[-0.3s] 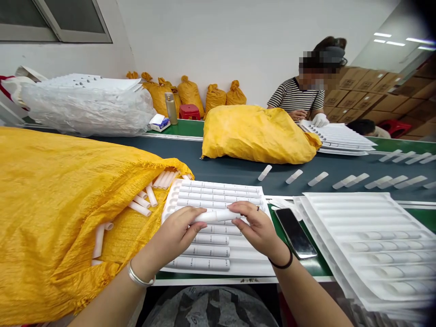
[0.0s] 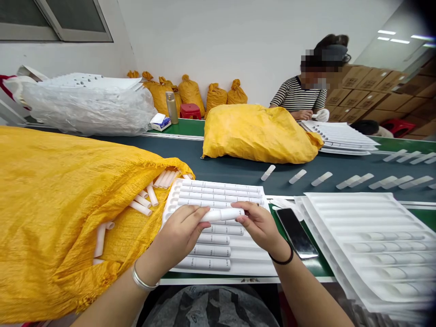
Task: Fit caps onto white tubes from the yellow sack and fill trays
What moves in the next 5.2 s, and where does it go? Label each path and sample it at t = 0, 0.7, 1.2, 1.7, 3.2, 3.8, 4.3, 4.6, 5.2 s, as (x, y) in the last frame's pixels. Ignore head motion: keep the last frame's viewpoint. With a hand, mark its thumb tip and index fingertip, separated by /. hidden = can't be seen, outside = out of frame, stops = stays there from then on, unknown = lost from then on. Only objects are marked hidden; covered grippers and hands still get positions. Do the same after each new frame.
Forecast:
plain white tube: (210, 215) (252, 188) (294, 172) stops
printed white cap: (232, 213) (244, 186) (287, 178) stops
plain white tube: hidden hidden (150, 205) (187, 200) (209, 236) (256, 170) (272, 172) stops
printed white cap: hidden hidden hidden (261, 214) (222, 236) (252, 176) (266, 178) stops
plain white tube: hidden hidden hidden hidden hidden (143, 206) (176, 198) (182, 195) (196, 207)
printed white cap: hidden hidden hidden hidden hidden hidden (258, 207) (261, 204) (233, 212)
left hand: (205, 223)/(211, 209) (162, 211)/(167, 202) (146, 207)/(148, 201) (180, 197)/(182, 190) (207, 243)/(212, 215) (140, 204)/(146, 205) (184, 199)/(183, 189) (177, 190)/(179, 184) unknown
right hand: (237, 217)/(232, 207) (242, 191)/(241, 187) (267, 184)/(273, 183) (268, 216)/(263, 212) (217, 241)/(216, 231) (257, 177)/(260, 176) (264, 211)/(257, 204) (265, 208)/(262, 203) (243, 218)/(233, 208)

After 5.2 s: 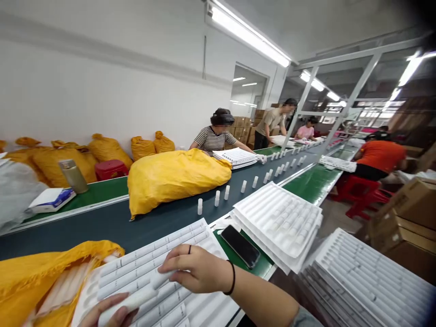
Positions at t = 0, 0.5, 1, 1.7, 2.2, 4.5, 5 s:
plain white tube: outside (107, 320) outside (183, 213) (200, 208) stops
printed white cap: (162, 277) (117, 302) outside (180, 218) (200, 214) stops
plain white tube: hidden hidden hidden hidden outside (155, 315) (186, 216)
printed white cap: hidden hidden hidden hidden (185, 236) (172, 305) (183, 220)
right hand: (171, 278)/(160, 272) (175, 279)/(167, 266) (167, 300)/(154, 294) (187, 215)/(190, 214) (205, 227)/(201, 226) (176, 314)/(172, 322) (193, 217)/(194, 214)

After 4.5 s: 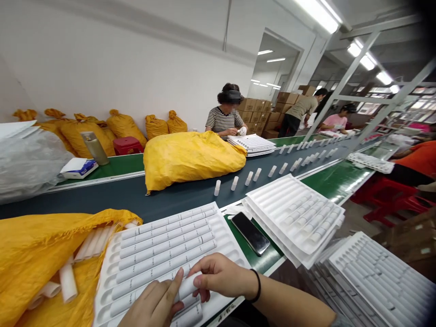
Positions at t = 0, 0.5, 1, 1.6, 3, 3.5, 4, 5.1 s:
plain white tube: (178, 292) (199, 200) (181, 206) stops
printed white cap: (193, 282) (195, 203) (182, 213) stops
plain white tube: hidden hidden hidden (68, 277) (103, 310) (192, 195) stops
printed white cap: hidden hidden hidden (200, 214) (140, 285) (190, 204) (192, 202) (192, 202)
plain white tube: hidden hidden hidden hidden hidden outside (32, 314) (152, 276)
printed white cap: hidden hidden hidden hidden hidden hidden (212, 210) (151, 274)
right hand: (191, 286)/(185, 289) (205, 199)/(206, 196) (208, 196)/(213, 191) (213, 213)/(209, 211) (169, 259)/(167, 255) (195, 201)/(199, 198) (216, 213)/(213, 212) (165, 275)/(147, 271)

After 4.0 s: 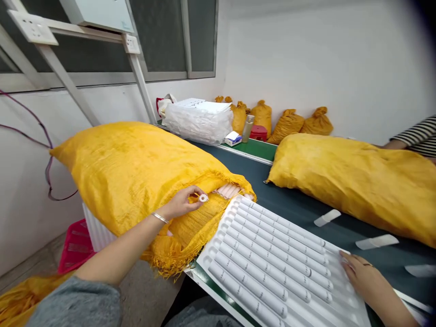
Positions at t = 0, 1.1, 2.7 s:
plain white tube: (202, 198) (252, 242) (334, 215)
printed white cap: (337, 252) (295, 255) (324, 220)
left hand: (203, 202)/(204, 197) (271, 258)/(277, 232) (216, 208)/(217, 205)
right hand: (342, 261)/(336, 255) (301, 268)/(293, 249) (321, 239)/(319, 231)

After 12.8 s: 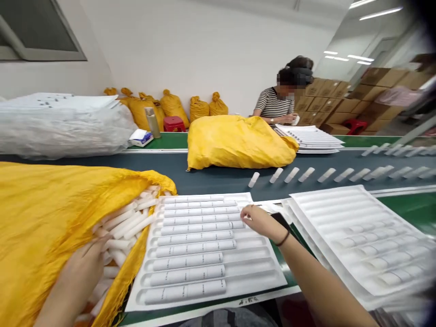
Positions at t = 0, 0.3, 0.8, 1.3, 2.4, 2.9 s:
plain white tube: hidden (119, 245) (185, 249) (188, 261) (258, 179) (261, 180)
printed white cap: hidden (239, 225) (224, 241) (215, 252) (254, 185) (256, 188)
plain white tube: hidden hidden hidden hidden (139, 229) (168, 227)
right hand: (246, 214)/(242, 214) (246, 226)/(241, 222) (229, 240)/(225, 229) (226, 247)/(217, 235) (253, 186)/(258, 186) (242, 218)/(239, 213)

